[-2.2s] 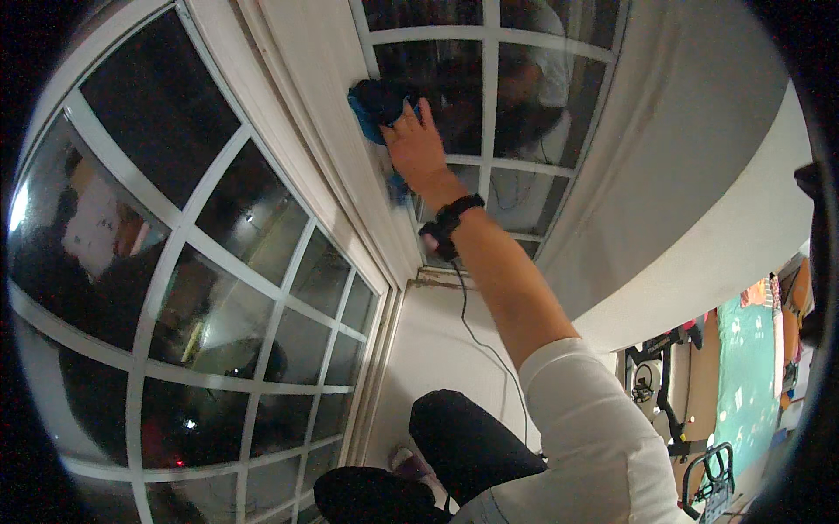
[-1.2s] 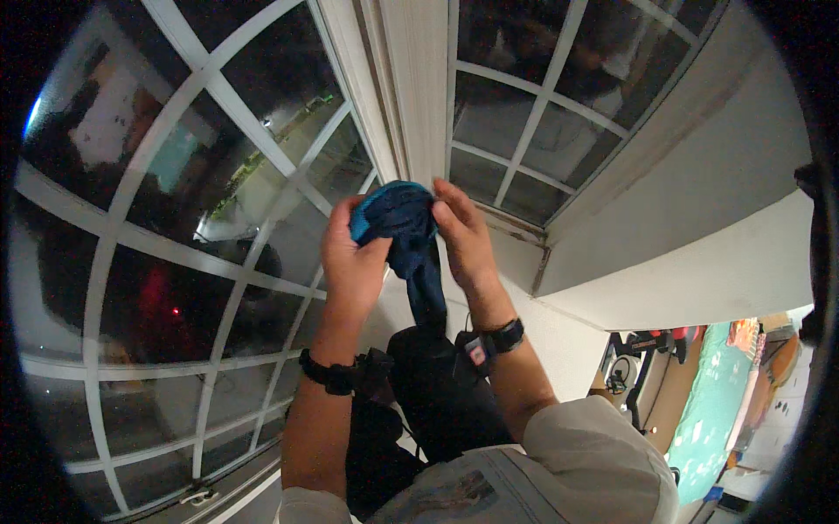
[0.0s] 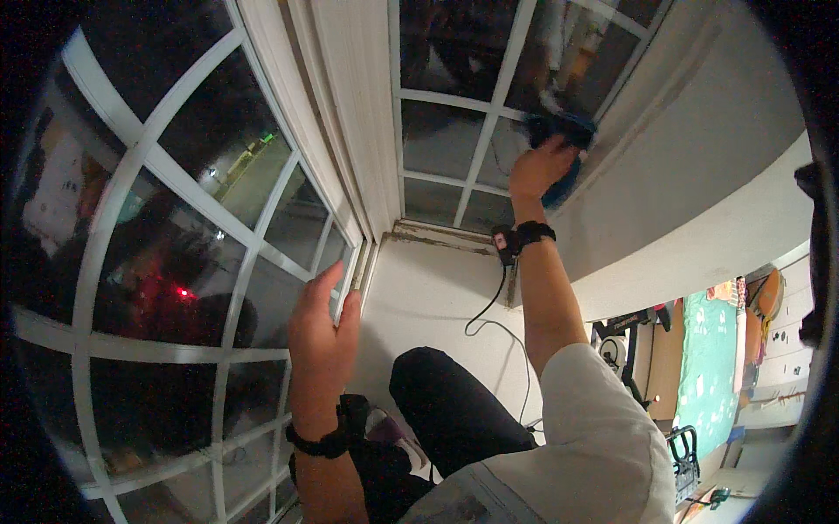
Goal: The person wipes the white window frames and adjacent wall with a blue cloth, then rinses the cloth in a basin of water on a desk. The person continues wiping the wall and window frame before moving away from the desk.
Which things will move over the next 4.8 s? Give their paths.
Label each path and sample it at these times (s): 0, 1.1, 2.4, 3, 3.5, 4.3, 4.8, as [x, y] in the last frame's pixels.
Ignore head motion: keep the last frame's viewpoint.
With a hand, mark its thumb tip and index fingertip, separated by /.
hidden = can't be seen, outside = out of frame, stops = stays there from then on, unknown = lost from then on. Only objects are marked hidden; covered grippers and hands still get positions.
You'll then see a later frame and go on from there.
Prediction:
blue cloth: [561, 139] [451, 163] [511, 219] [448, 212] [406, 216] [440, 225] [398, 199]
left hand: [353, 297]/[338, 271] [338, 287]/[327, 258] [362, 245]/[355, 223] [360, 247]/[357, 224] [367, 247]/[360, 232] stops
right hand: [524, 140]/[545, 131] [432, 164]/[444, 155] [512, 220]/[523, 209] [467, 215]/[476, 208] [410, 223]/[423, 210] [423, 231]/[434, 222] [401, 210]/[402, 193]

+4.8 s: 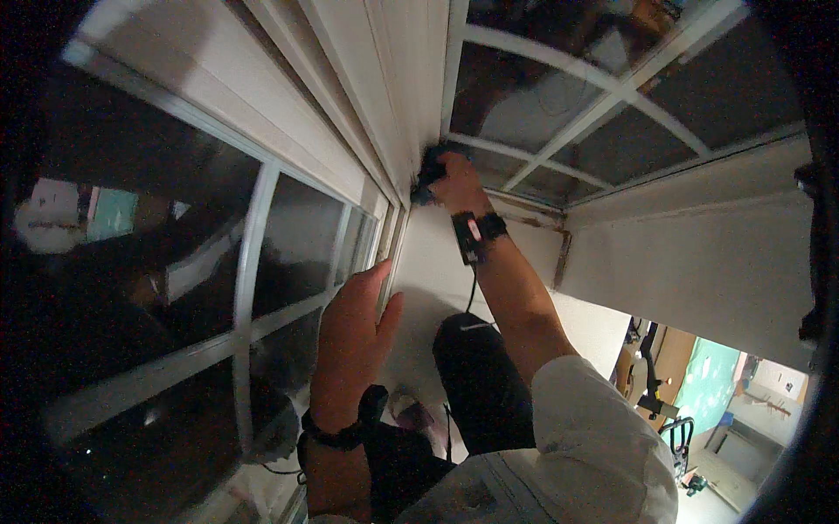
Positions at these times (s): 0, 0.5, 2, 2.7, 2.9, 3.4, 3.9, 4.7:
blue cloth: [433, 168] [437, 8] [756, 114] [586, 200] [548, 222] [519, 297] [523, 287] [501, 211]
left hand: [398, 299]/[387, 265] [407, 287]/[391, 257] [391, 311]/[379, 284] [377, 458]/[369, 429] [404, 445]/[401, 420] [495, 384]/[494, 360] [414, 407]/[407, 382] [393, 427]/[388, 408]
right hand: [435, 183]/[437, 160] outside [731, 121]/[772, 123] [560, 214]/[571, 206] [540, 230]/[541, 224] [550, 307]/[561, 286] [524, 297]/[527, 273] [501, 220]/[503, 209]

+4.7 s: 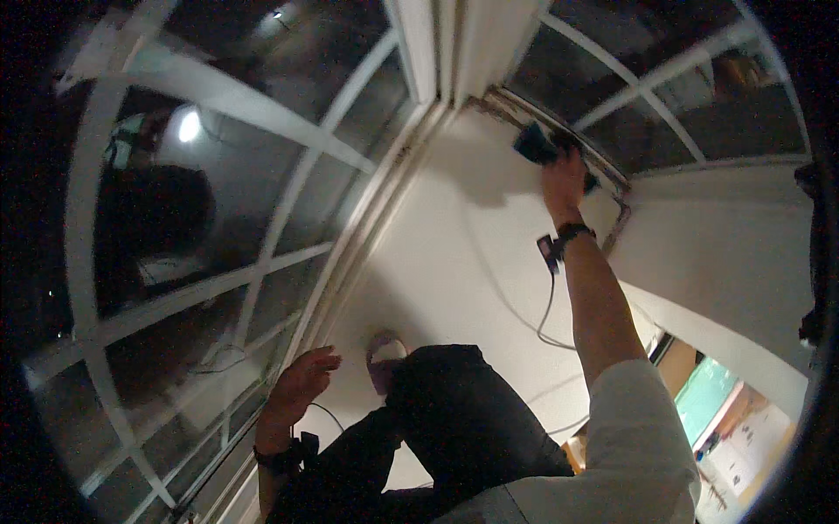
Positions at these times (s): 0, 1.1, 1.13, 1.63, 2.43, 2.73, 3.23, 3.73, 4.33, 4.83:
blue cloth: [551, 149] [543, 261] [541, 270] [563, 273] [432, 248] [467, 147] [471, 122] [414, 135] [419, 145] [363, 236]
left hand: [329, 381]/[331, 351] [329, 372]/[332, 347] [328, 370]/[331, 347] [330, 368]/[334, 346] [340, 366]/[338, 345] [330, 369]/[330, 355] [327, 370]/[325, 358] [323, 377]/[316, 363] [315, 388]/[309, 380] [308, 403]/[301, 392]
right hand: [547, 159]/[553, 148] [551, 282]/[557, 260] [558, 271]/[563, 250] [543, 282]/[568, 264] [438, 254]/[426, 237] [439, 165]/[446, 134] [466, 135]/[472, 107] [430, 144]/[418, 128] [411, 151]/[408, 136] [367, 250]/[350, 243]

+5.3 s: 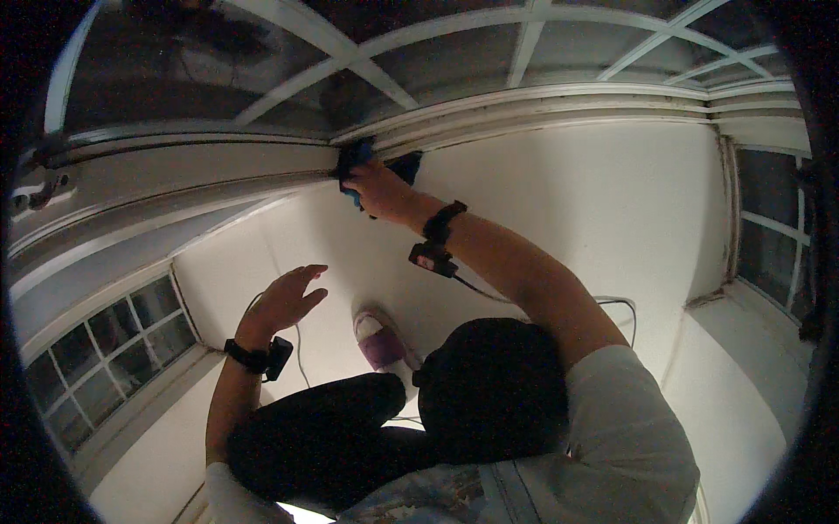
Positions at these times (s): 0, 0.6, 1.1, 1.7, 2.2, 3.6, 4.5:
blue cloth: [371, 168] [588, 148] [394, 248] [684, 113] [408, 165] [411, 136] [442, 160]
left hand: [324, 292]/[322, 269] [332, 280]/[332, 260] [325, 284]/[324, 263] [327, 276]/[327, 256] [338, 276]/[339, 256] [322, 278]/[321, 263] [322, 285]/[321, 270]
right hand: [365, 196]/[350, 185] [557, 153]/[574, 127] [403, 239]/[381, 230] [664, 104]/[671, 96] [404, 167]/[392, 150] [381, 152]/[379, 139] [409, 139]/[401, 124]

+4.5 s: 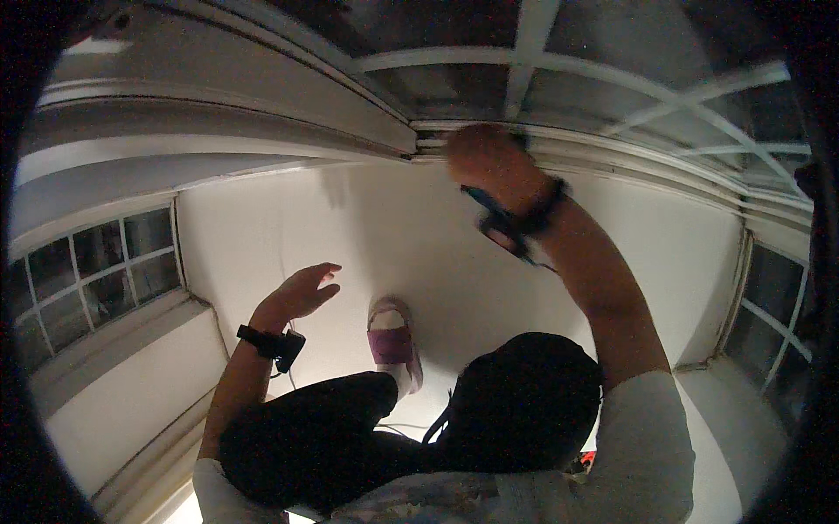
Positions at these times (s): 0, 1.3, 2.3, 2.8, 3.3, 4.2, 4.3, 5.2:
blue cloth: [492, 194] [622, 171] [440, 272] [494, 282] [694, 315] [702, 233] [606, 251] [691, 358]
left hand: [336, 288]/[336, 270] [346, 279]/[350, 259] [322, 301]/[323, 286] [331, 297]/[332, 278] [362, 316]/[377, 284] [412, 198]/[404, 192] [410, 196]/[401, 193] [385, 191]/[399, 172]
right hand: [464, 163]/[459, 145] [529, 158]/[527, 147] [449, 245]/[431, 231] [516, 251]/[508, 230] [670, 310]/[684, 303] [655, 235]/[671, 225] [584, 276]/[583, 261] [691, 350]/[703, 365]

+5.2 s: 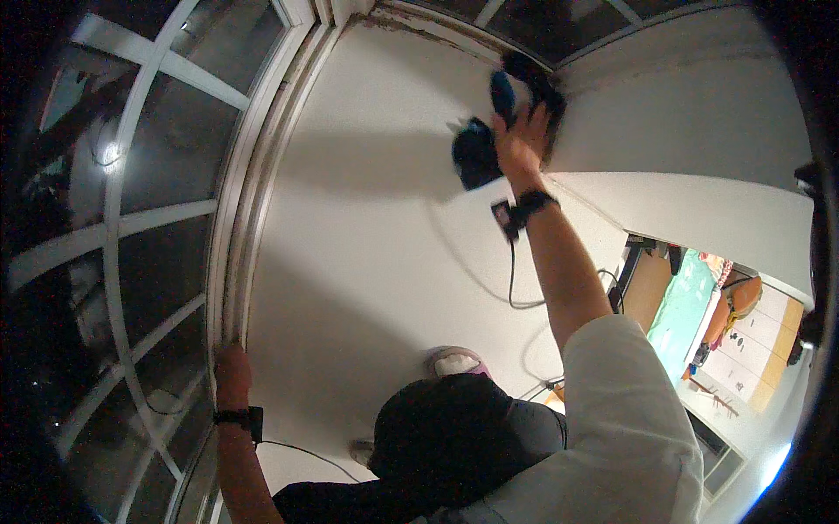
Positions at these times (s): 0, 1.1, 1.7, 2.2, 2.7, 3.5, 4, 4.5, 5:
blue cloth: [505, 121] [314, 210] [597, 288] [446, 205] [597, 234] [314, 211] [301, 291] [371, 281] [379, 361]
left hand: [242, 358]/[234, 343] [243, 351]/[235, 344] [235, 347]/[232, 341] [240, 344]/[236, 338] [241, 345]/[233, 337] [251, 382]/[249, 377] [247, 371]/[248, 368] [260, 387]/[251, 376] [329, 440]/[293, 435]
right hand: [492, 120]/[525, 103] [325, 227]/[307, 197] [614, 260]/[615, 264] [450, 224]/[434, 202] [591, 237]/[598, 230] [316, 245]/[295, 217] [293, 331]/[275, 317] [372, 286]/[350, 271] [378, 353]/[358, 352]

